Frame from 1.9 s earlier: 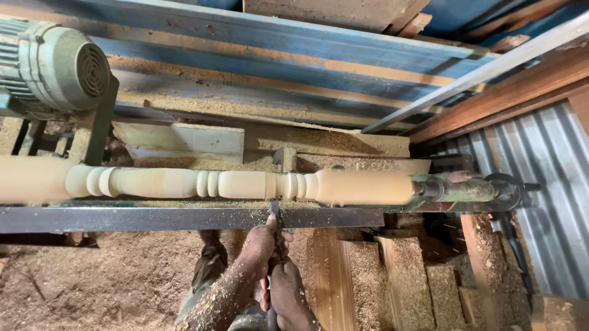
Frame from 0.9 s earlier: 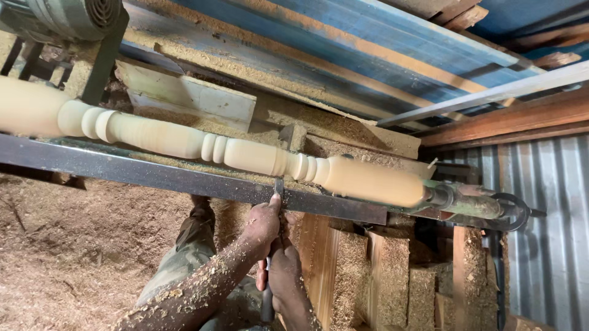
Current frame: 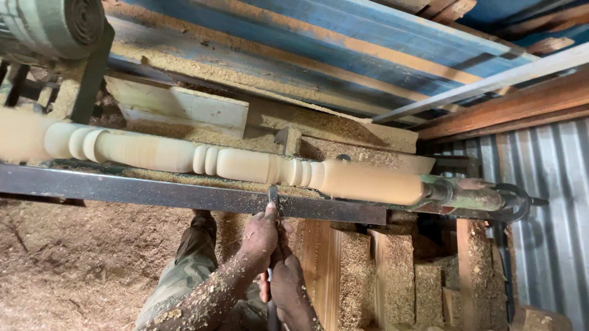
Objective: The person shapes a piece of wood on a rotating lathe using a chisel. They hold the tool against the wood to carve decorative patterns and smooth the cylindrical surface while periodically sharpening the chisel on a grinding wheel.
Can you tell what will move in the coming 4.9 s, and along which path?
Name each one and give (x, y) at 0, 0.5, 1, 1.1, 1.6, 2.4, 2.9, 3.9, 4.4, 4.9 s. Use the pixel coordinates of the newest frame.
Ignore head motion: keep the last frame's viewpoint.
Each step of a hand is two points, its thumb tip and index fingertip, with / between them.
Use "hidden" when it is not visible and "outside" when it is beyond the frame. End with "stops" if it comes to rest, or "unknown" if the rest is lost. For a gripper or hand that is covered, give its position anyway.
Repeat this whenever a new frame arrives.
left hand: (269, 205)/(283, 226) (272, 205)/(285, 230) (269, 205)/(287, 226) (270, 206)/(288, 227) (272, 204)/(288, 230) (269, 202)/(284, 226) (270, 203)/(287, 218) (271, 204)/(289, 224) (286, 208)/(297, 224) (286, 205)/(298, 226)
right hand: (275, 239)/(262, 257) (271, 244)/(259, 250) (277, 253)/(273, 263) (274, 254)/(270, 263) (271, 249)/(263, 263) (267, 246)/(261, 258) (276, 245)/(267, 256) (277, 245)/(266, 252) (284, 247)/(269, 256) (281, 243)/(269, 253)

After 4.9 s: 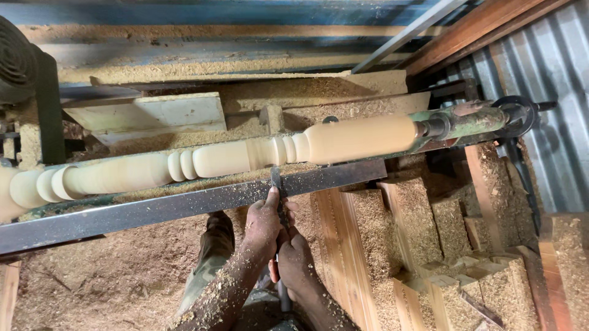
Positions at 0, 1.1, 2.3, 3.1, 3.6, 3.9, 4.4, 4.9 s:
metal turning chisel: (280, 236) (278, 237) (285, 236) (274, 243) (262, 243) (272, 240) (257, 243) (252, 244)
left hand: (273, 189)/(290, 206) (268, 190)/(288, 208) (264, 191)/(288, 205) (250, 201)/(272, 208) (246, 199)/(268, 213) (247, 199)/(267, 208) (245, 197)/(266, 215) (240, 197)/(261, 216)
right hand: (278, 228)/(269, 240) (277, 227)/(270, 239) (281, 220)/(281, 243) (274, 231)/(269, 250) (260, 233)/(251, 248) (267, 231)/(263, 246) (259, 238)/(249, 250) (250, 240)/(244, 255)

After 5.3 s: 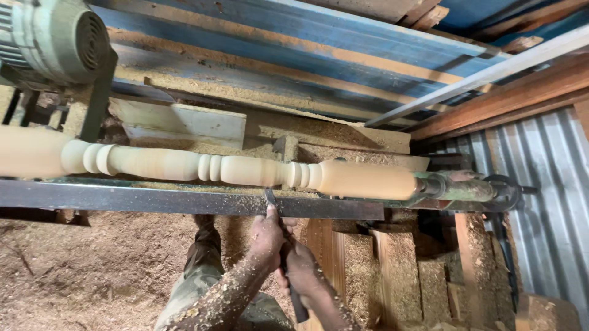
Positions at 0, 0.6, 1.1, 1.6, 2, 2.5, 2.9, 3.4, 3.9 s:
metal turning chisel: (285, 253) (290, 255) (284, 255) (276, 253) (271, 252) (285, 255) (276, 256) (281, 253) (288, 254)
left hand: (268, 209)/(284, 220) (274, 209)/(288, 220) (272, 207)/(289, 227) (273, 207)/(287, 228) (273, 206)/(286, 229) (277, 207)/(292, 225) stops
right hand: (283, 242)/(277, 257) (287, 248)/(279, 251) (283, 249)/(277, 255) (270, 251)/(263, 263) (271, 251)/(265, 259) (285, 246)/(276, 259) (272, 252)/(263, 262) (274, 248)/(266, 255) (287, 246)/(277, 255)

